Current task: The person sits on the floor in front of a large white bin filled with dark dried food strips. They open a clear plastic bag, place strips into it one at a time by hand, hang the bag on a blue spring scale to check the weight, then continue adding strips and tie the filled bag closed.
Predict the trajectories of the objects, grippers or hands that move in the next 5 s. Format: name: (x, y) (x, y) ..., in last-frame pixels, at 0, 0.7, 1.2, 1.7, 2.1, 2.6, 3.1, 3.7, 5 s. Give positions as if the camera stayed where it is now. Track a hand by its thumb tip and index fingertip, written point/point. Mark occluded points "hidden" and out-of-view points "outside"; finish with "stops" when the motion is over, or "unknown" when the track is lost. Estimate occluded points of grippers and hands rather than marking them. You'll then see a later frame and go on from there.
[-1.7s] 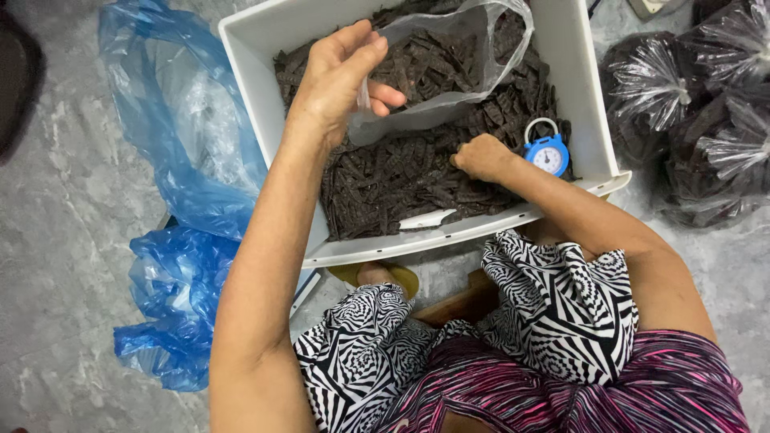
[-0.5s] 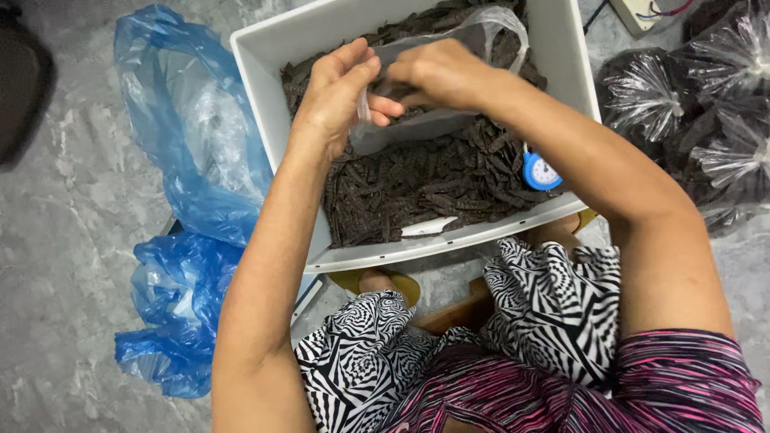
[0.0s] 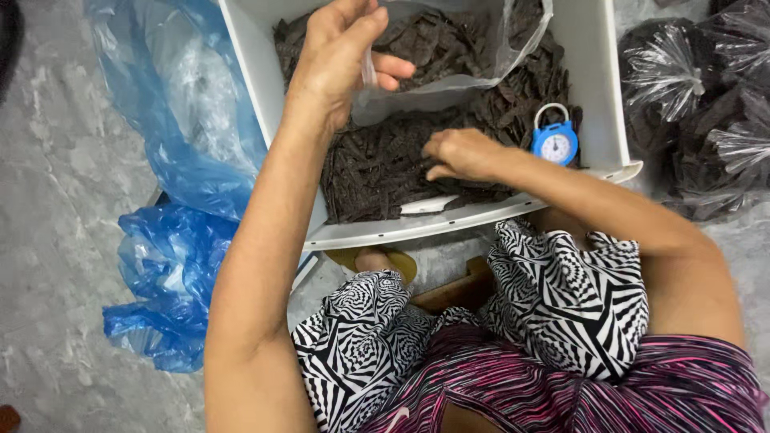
clear plastic bag: (445, 58) (444, 57) (446, 58) (446, 57) (442, 54) (431, 51) (430, 61) (439, 53) (438, 53)
handful of dark dried strips: hidden hidden hidden hidden (444, 146) (480, 65) (431, 29) hidden hidden
right hand: (429, 180)/(430, 157) (438, 190)/(423, 161) (436, 155)/(434, 148) (431, 187)/(427, 180) (437, 157)/(436, 148) (467, 76)/(464, 70) (419, 41)/(414, 9) (460, 150)/(453, 143) (451, 158)/(451, 149)

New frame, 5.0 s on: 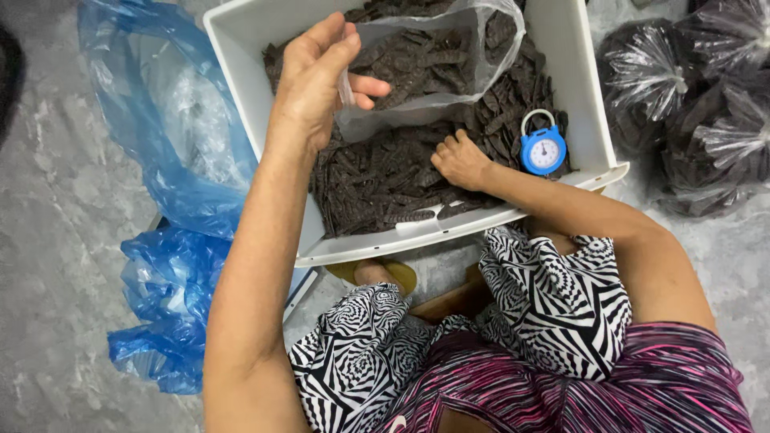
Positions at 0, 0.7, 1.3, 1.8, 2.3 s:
handful of dark dried strips: hidden (458, 135) (486, 43) (438, 51) hidden
left hand: (350, 36)/(337, 14) (351, 39)/(338, 18) (354, 44)/(341, 25) (356, 40)/(357, 24) (339, 35)/(336, 11)
right hand: (446, 165)/(446, 157) (453, 148)/(448, 126) (470, 48)/(479, 30) (419, 78)/(411, 33) (523, 39)/(529, 12)

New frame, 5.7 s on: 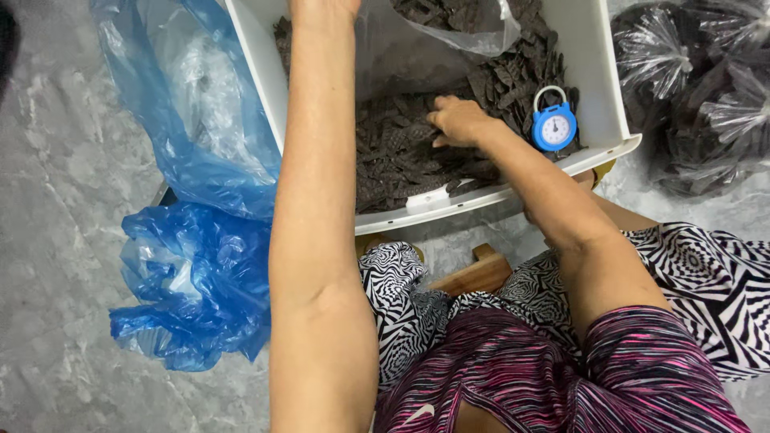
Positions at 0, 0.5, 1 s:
right hand: (436, 149)/(428, 125) (422, 161)/(412, 154) (401, 127)/(398, 113)

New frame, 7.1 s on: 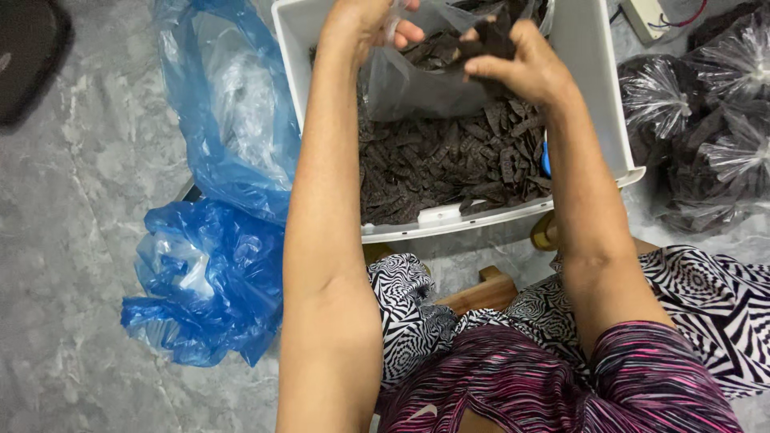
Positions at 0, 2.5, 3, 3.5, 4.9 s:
clear plastic bag: (433, 66) hidden hidden (449, 61) (446, 66)
right hand: (467, 73)/(467, 51) (400, 202)/(410, 163) (411, 201)/(407, 168) (455, 155)/(465, 134) (529, 96)/(536, 92)

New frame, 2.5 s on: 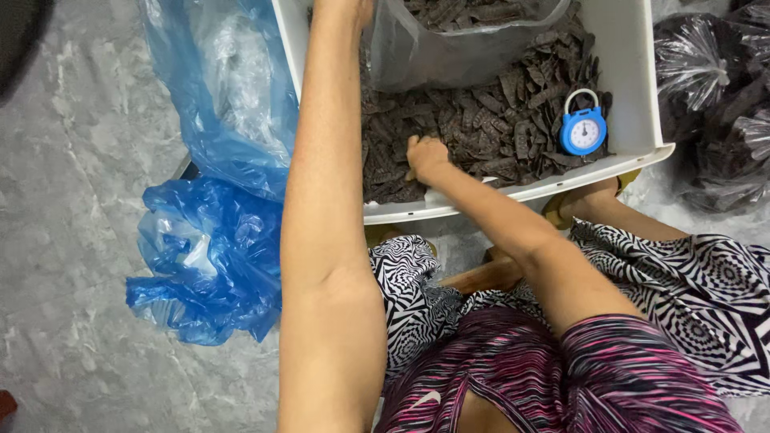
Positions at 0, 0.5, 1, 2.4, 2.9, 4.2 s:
clear plastic bag: hidden hidden (460, 23) (456, 27) (424, 43) (473, 147)
blue spring scale: (584, 132) (584, 132) (584, 132) (584, 132) (560, 130) (553, 227)
right hand: (406, 176)/(416, 134) (416, 175)/(413, 140) (463, 127)/(475, 103) (546, 62)/(554, 57) (523, 86)/(523, 84) (510, 93)/(517, 72)

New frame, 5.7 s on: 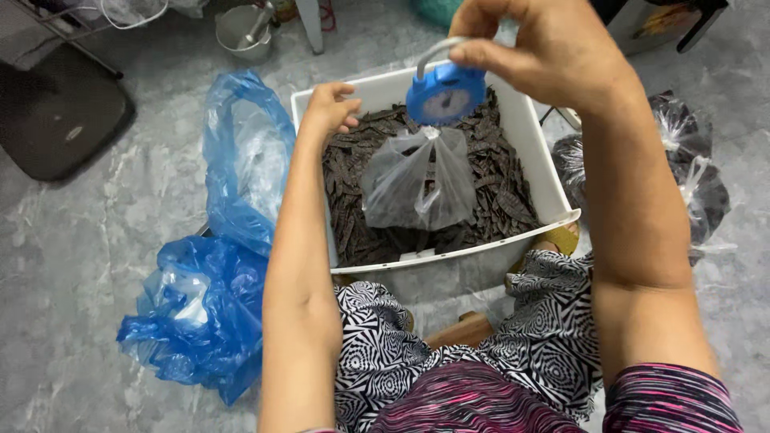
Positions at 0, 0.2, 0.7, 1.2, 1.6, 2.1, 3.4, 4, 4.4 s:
clear plastic bag: (417, 183) (421, 177) (431, 175) (425, 174) (451, 180) (451, 188) (423, 228) (428, 234) (435, 240)
blue spring scale: (445, 95) (443, 82) (444, 78) (450, 78) (446, 94) (439, 131) (507, 201) stops
left hand: (361, 97)/(356, 83) (347, 103)/(340, 91) (343, 115)/(334, 107) (412, 141)/(410, 131) (446, 153)/(437, 146) (441, 167)/(439, 170) (403, 191)/(397, 190) (419, 212)/(420, 196) (416, 222)/(421, 217)
right hand: (454, 55)/(467, 41) (452, 40)/(466, 28) (451, 43)/(463, 27) (456, 47)/(466, 33) (436, 71)/(444, 58) (422, 105)/(430, 95) (430, 200)/(430, 192) (423, 208)/(414, 205) (418, 210)/(417, 202)

